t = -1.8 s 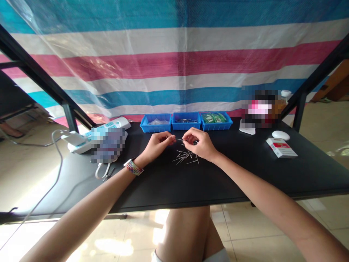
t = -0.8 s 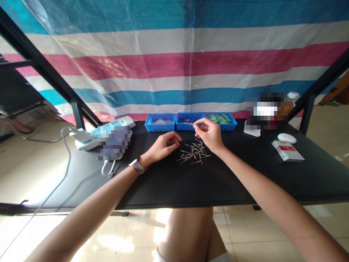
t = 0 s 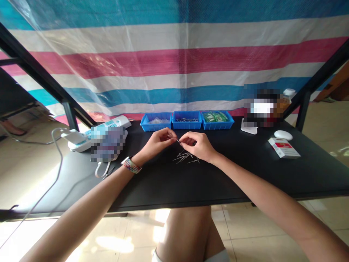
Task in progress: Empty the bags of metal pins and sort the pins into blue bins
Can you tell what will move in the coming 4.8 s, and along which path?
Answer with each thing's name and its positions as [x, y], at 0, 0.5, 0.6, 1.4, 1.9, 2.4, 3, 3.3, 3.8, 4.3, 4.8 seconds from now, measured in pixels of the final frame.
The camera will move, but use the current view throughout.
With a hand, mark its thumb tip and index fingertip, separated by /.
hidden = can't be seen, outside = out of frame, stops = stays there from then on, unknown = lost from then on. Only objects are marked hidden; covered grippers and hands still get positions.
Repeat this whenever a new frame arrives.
thin metal pin: hidden hidden hidden hidden hidden hidden [180, 146] [179, 142] [181, 137] stops
left hand: [179, 140]/[176, 139] [179, 138]/[176, 139] [179, 138]/[176, 139] [176, 134]/[175, 141] [178, 137]/[175, 143] [182, 155]/[179, 152] [177, 148]/[182, 144] [179, 142]/[176, 142] [180, 141]/[176, 138] [177, 135]/[175, 143] [179, 141]/[176, 140]
right hand: [180, 144]/[180, 144] [179, 138]/[183, 138] [181, 136]/[184, 137] [181, 138]/[186, 138] [181, 138]/[186, 135] [195, 121]/[192, 118] [196, 129]/[192, 131] [184, 142]/[181, 143] [184, 135]/[186, 139] stops

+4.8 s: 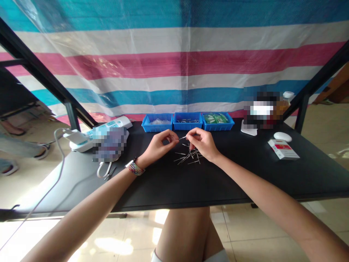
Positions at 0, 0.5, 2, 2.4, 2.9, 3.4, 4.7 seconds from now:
thin metal pin: hidden hidden [180, 135] [181, 138] [181, 138] [189, 120] hidden
right hand: [185, 136]/[188, 138] [186, 138]/[188, 138] [184, 140]/[184, 135] [186, 136]/[187, 140] [185, 140]/[186, 139] [195, 123]/[194, 122] [182, 142]/[182, 141]

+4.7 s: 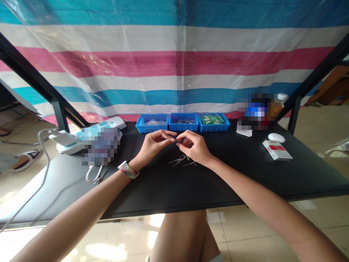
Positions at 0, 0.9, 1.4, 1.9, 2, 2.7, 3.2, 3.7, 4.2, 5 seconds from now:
thin metal pin: [176, 139] [176, 139] [177, 139] [180, 132] [187, 120] hidden hidden hidden hidden hidden
left hand: [176, 141]/[170, 142] [173, 139]/[171, 146] [174, 141]/[172, 143] [175, 141]/[175, 141] [177, 146]/[182, 142] [173, 146]/[173, 148] [174, 140]/[171, 146] [173, 140]/[171, 145] [172, 140]/[171, 146] [172, 143]/[174, 143]
right hand: [177, 144]/[177, 143] [180, 141]/[181, 141] [180, 138]/[182, 143] [186, 132]/[186, 133] [194, 123]/[191, 122] [186, 140]/[182, 139] [181, 144]/[180, 146] [181, 141]/[182, 146] [181, 141]/[180, 139] [180, 139]/[183, 144]

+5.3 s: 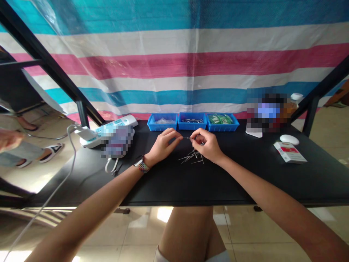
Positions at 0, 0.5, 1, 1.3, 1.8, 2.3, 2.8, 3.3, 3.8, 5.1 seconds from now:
thin metal pin: hidden hidden [185, 149] [186, 141] [187, 138] [186, 137] [187, 138] [185, 139] hidden hidden
left hand: [182, 138]/[181, 141] [185, 155]/[183, 155] [181, 151]/[182, 151] [183, 142]/[182, 142] [184, 140]/[181, 140] [182, 136]/[179, 142] [183, 140]/[181, 141] [182, 136]/[179, 142] [187, 160]/[185, 155] [184, 140]/[181, 140]
right hand: [190, 141]/[192, 140] [203, 121]/[200, 121] [195, 135]/[193, 138] [190, 143]/[187, 144] [191, 136]/[193, 141] [191, 139]/[192, 140] [190, 137]/[193, 140] [190, 142]/[192, 143] [204, 125]/[200, 124] [190, 136]/[191, 141]

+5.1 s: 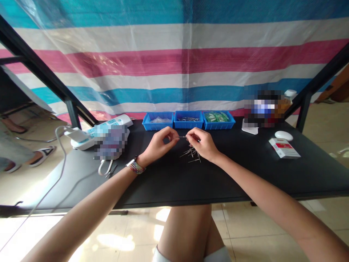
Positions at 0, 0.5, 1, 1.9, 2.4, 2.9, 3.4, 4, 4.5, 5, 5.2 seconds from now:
thin metal pin: [183, 137] [182, 137] [183, 137] [185, 128] hidden hidden hidden hidden hidden hidden hidden
thin metal pin: hidden hidden hidden hidden [186, 152] [183, 142] [183, 137] [182, 137] [182, 137] [183, 139] [187, 129]
left hand: [180, 139]/[177, 139] [180, 140]/[177, 144] [181, 140]/[180, 138] [181, 141]/[179, 140] [184, 153]/[184, 153] [179, 145]/[180, 145] [180, 139]/[178, 139] [178, 135]/[175, 141] [178, 137]/[177, 138] [180, 138]/[179, 140] [181, 146]/[184, 142]
right hand: [186, 136]/[187, 140] [186, 137]/[185, 139] [187, 136]/[186, 133] [191, 130]/[191, 131] [197, 127]/[194, 129] [188, 143]/[183, 141] [187, 136]/[189, 141] [187, 138]/[188, 139] [186, 137]/[187, 137] [187, 140]/[189, 141] [192, 130]/[193, 131]

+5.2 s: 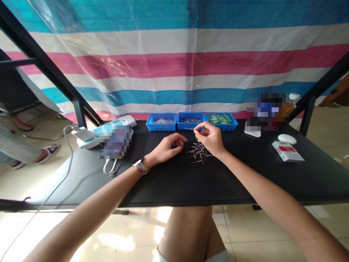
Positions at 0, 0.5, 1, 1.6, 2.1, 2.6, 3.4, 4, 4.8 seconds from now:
left hand: [184, 147]/[187, 143] [186, 150]/[187, 151] [182, 139]/[181, 142] [182, 138]/[179, 142] [182, 139]/[181, 138] [183, 138]/[180, 142] [189, 156]/[192, 157] [184, 140]/[186, 141] [181, 135]/[176, 140]
right hand: [195, 131]/[195, 132] [201, 124]/[198, 125] [190, 139]/[189, 141] [188, 142]/[188, 136] [189, 139]/[190, 141] [189, 141]/[191, 141] [203, 122]/[201, 124] [189, 141]/[189, 142] [190, 142]/[189, 140]

